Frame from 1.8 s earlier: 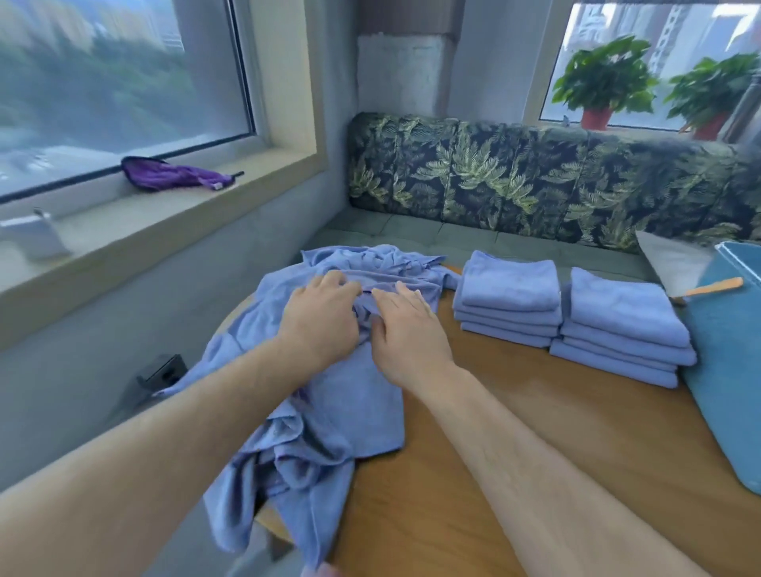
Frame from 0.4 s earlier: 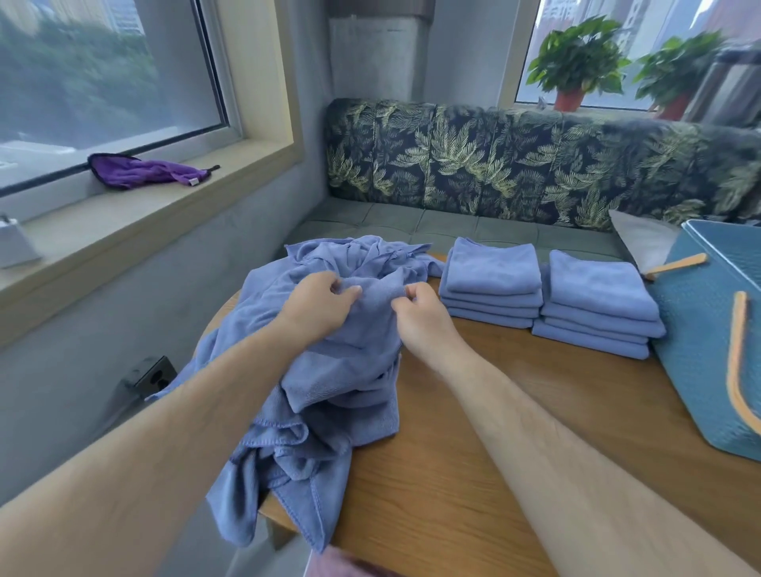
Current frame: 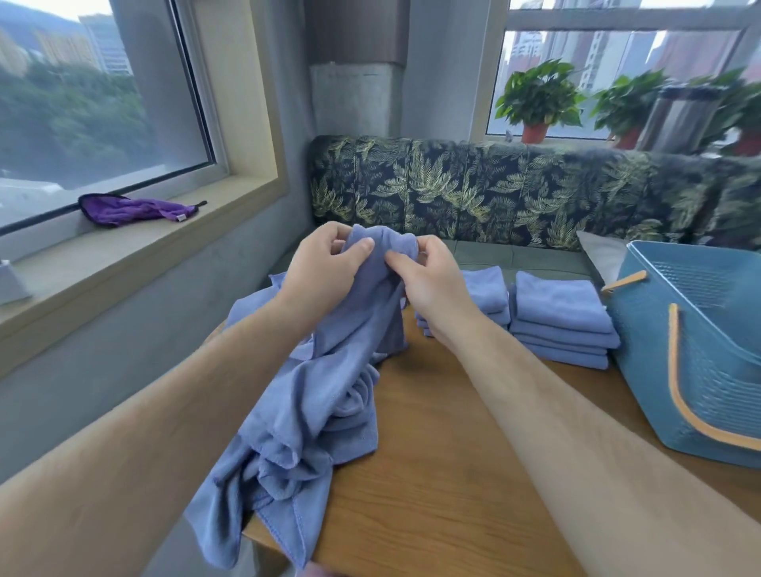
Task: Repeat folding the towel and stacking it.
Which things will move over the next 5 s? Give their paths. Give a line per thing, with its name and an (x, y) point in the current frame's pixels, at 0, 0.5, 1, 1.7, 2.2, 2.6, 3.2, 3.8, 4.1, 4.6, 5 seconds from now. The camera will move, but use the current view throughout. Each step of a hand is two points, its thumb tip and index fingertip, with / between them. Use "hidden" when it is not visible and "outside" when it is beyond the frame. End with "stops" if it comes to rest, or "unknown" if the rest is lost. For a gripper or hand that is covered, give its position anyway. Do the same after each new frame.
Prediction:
blue towel: (351, 327) (483, 372) (531, 454) (526, 460) (528, 471) (530, 461) (522, 457) (574, 367) (591, 320) (618, 412) (567, 338)
left hand: (368, 240)/(362, 247) (484, 292)/(497, 309) (559, 394)/(554, 395) (492, 394)/(483, 394) (499, 446)/(489, 441) (491, 395)/(479, 405) (454, 362)/(435, 367) (457, 244)/(474, 219) (465, 175)/(473, 113) (475, 201)/(464, 159) (461, 191)/(453, 193)
right hand: (390, 251)/(400, 253) (533, 315)/(545, 311) (585, 395)/(581, 384) (620, 426)/(635, 410) (591, 466)/(591, 489) (624, 431)/(622, 430) (658, 450)/(650, 438) outside outside outside (740, 240)/(738, 238)

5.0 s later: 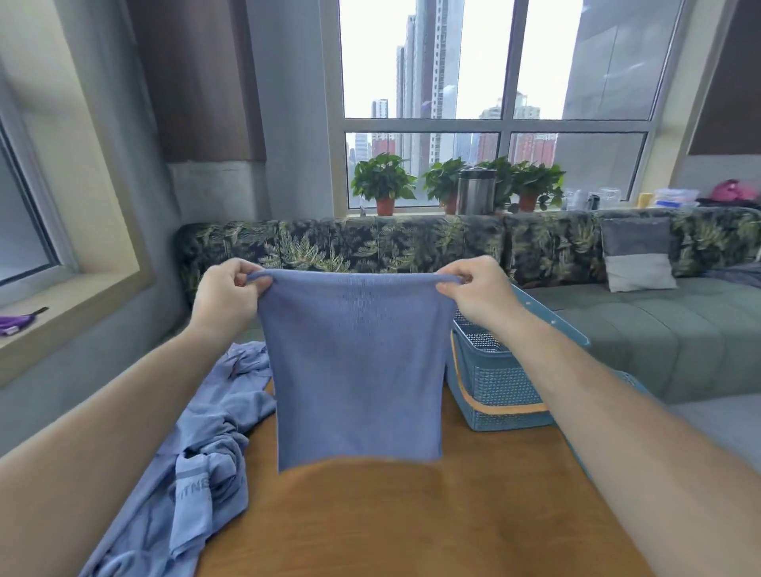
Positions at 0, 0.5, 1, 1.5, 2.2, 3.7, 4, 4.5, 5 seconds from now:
blue towel: (359, 366) (365, 445) (370, 473) (372, 483) (378, 520) (381, 537) (382, 540) (380, 537) (376, 523)
left hand: (270, 277)/(266, 279) (274, 481)/(277, 480) (275, 485)/(280, 528) (344, 535)/(338, 509) (369, 522)/(357, 480) (308, 451)/(305, 452) (299, 458)/(302, 456) (302, 453)/(304, 451) (289, 430)/(291, 428)
right hand: (439, 284)/(433, 284) (461, 463)/(453, 460) (473, 477)/(474, 524) (416, 538)/(410, 496) (402, 513)/(404, 468) (442, 449)/(438, 434) (443, 450)/(442, 450) (441, 449)/(441, 449) (445, 427)/(442, 428)

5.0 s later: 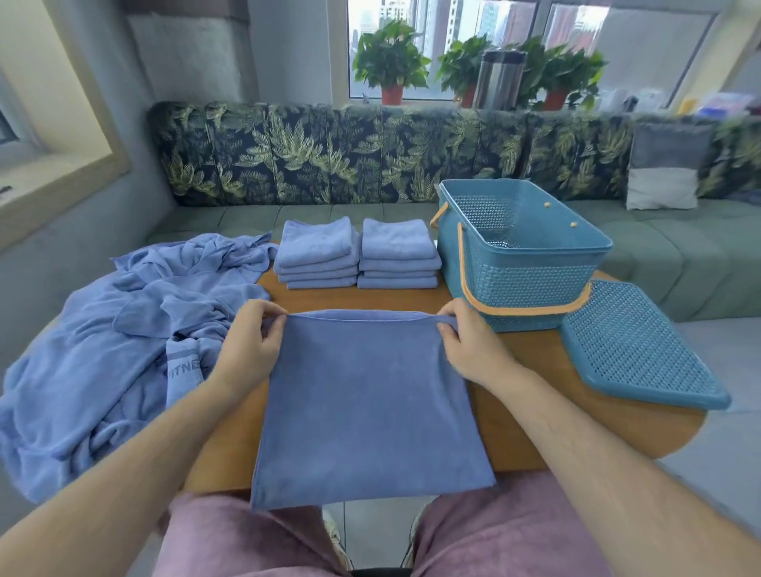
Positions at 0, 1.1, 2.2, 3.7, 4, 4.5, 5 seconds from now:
blue towel: (369, 407) (356, 301) (370, 393) (367, 371) (377, 365) (370, 370) (367, 373)
left hand: (281, 318)/(283, 317) (212, 143)/(224, 149) (271, 360)/(274, 364) (318, 355)/(315, 332) (318, 355)/(314, 333) (346, 416)/(331, 411) (319, 460)/(330, 428)
right hand: (444, 324)/(441, 324) (503, 158)/(488, 160) (473, 371)/(469, 374) (419, 355)/(429, 333) (330, 387)/(342, 381) (405, 410)/(400, 400) (422, 458)/(398, 436)

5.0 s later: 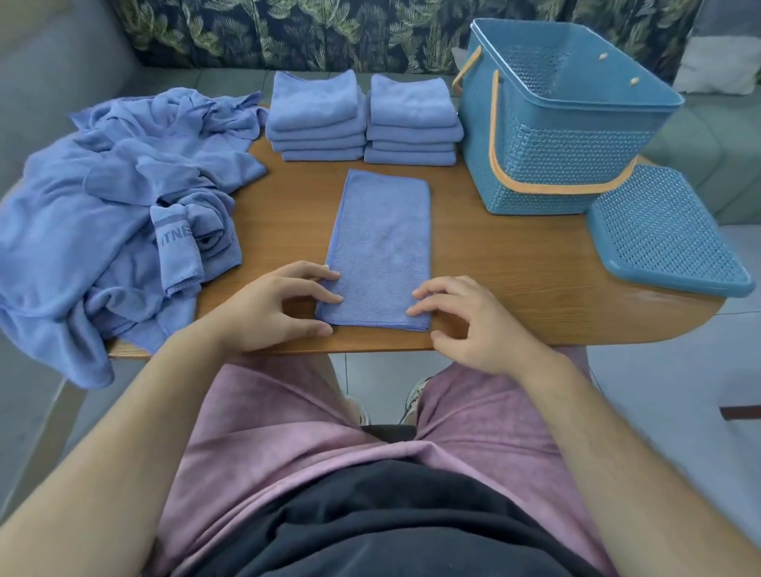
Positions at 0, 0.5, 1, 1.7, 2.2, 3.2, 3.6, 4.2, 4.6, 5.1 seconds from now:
blue towel: (380, 247) (382, 242) (385, 236) (385, 241) (384, 258) (368, 230) (372, 241) (373, 235) (365, 189) (405, 75)
left hand: (330, 333)/(340, 304) (342, 325)/(342, 303) (337, 286)/(351, 281) (346, 302)/(345, 295) (349, 255)/(334, 253) (383, 220)/(392, 208) (376, 235)/(366, 203) (367, 238)/(349, 217) (345, 189)/(336, 156) (382, 81)/(387, 67)
right hand: (435, 333)/(411, 313) (436, 294)/(430, 290) (427, 307)/(425, 287) (431, 305)/(429, 297) (433, 264)/(434, 261) (384, 208)/(374, 196) (390, 230)/(393, 204) (393, 236)/(398, 212) (391, 194)/(389, 161) (428, 84)/(430, 75)

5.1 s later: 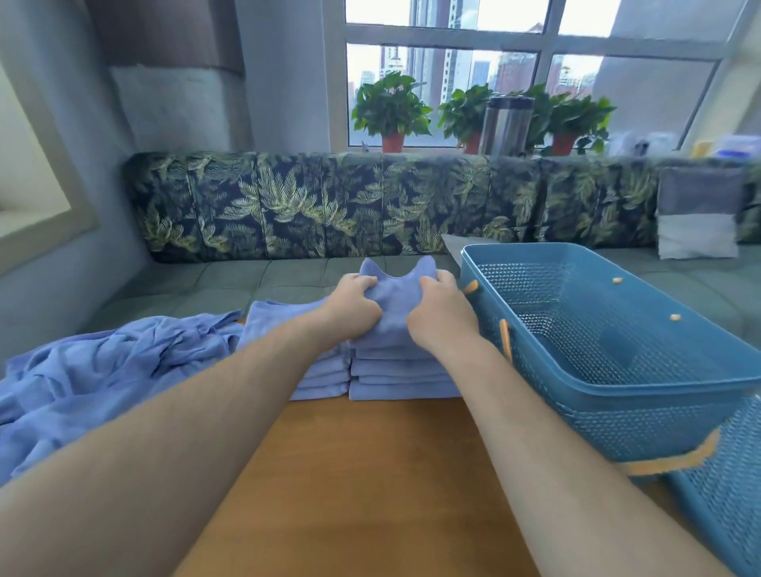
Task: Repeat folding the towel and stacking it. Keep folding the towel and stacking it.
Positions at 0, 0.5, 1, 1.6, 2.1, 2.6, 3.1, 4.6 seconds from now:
blue towel: (395, 303) (407, 310) (414, 319) stops
blue towel: hidden hidden hidden (47, 563) (82, 550) (255, 479) (355, 561) outside
left hand: (368, 310)/(375, 292) (397, 325)/(387, 306) (361, 339)/(359, 341) (23, 501)/(27, 480) (59, 532)/(81, 483) (230, 459)/(200, 486) (356, 439)/(335, 418) (336, 420)/(332, 428)
right hand: (421, 315)/(422, 302) (412, 324)/(415, 305) (370, 345)/(365, 330) (47, 495)/(64, 477) (102, 503)/(104, 516) (290, 421)/(301, 422) (447, 450)/(482, 402) (408, 446)/(414, 421)

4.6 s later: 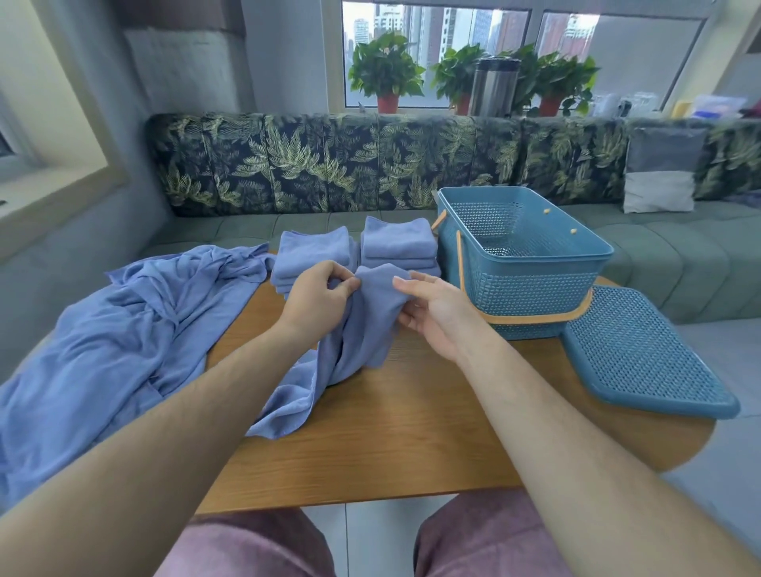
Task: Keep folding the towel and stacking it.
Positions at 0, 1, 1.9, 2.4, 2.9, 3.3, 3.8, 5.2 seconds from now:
blue towel: (351, 339) (331, 257) (313, 273) (334, 220) (347, 303) (336, 210) (352, 356) (359, 424)
left hand: (353, 276)/(351, 281) (235, 139)/(233, 139) (209, 158)/(216, 165) (204, 114)/(197, 77) (229, 147)/(221, 153) (216, 123)/(219, 127) (266, 358)/(267, 360) (353, 403)/(346, 370)
right hand: (392, 282)/(396, 274) (436, 154)/(439, 143) (412, 180)/(411, 167) (476, 78)/(458, 77) (453, 152)/(449, 153) (450, 129)/(448, 131) (454, 357)/(448, 362) (371, 399)/(377, 365)

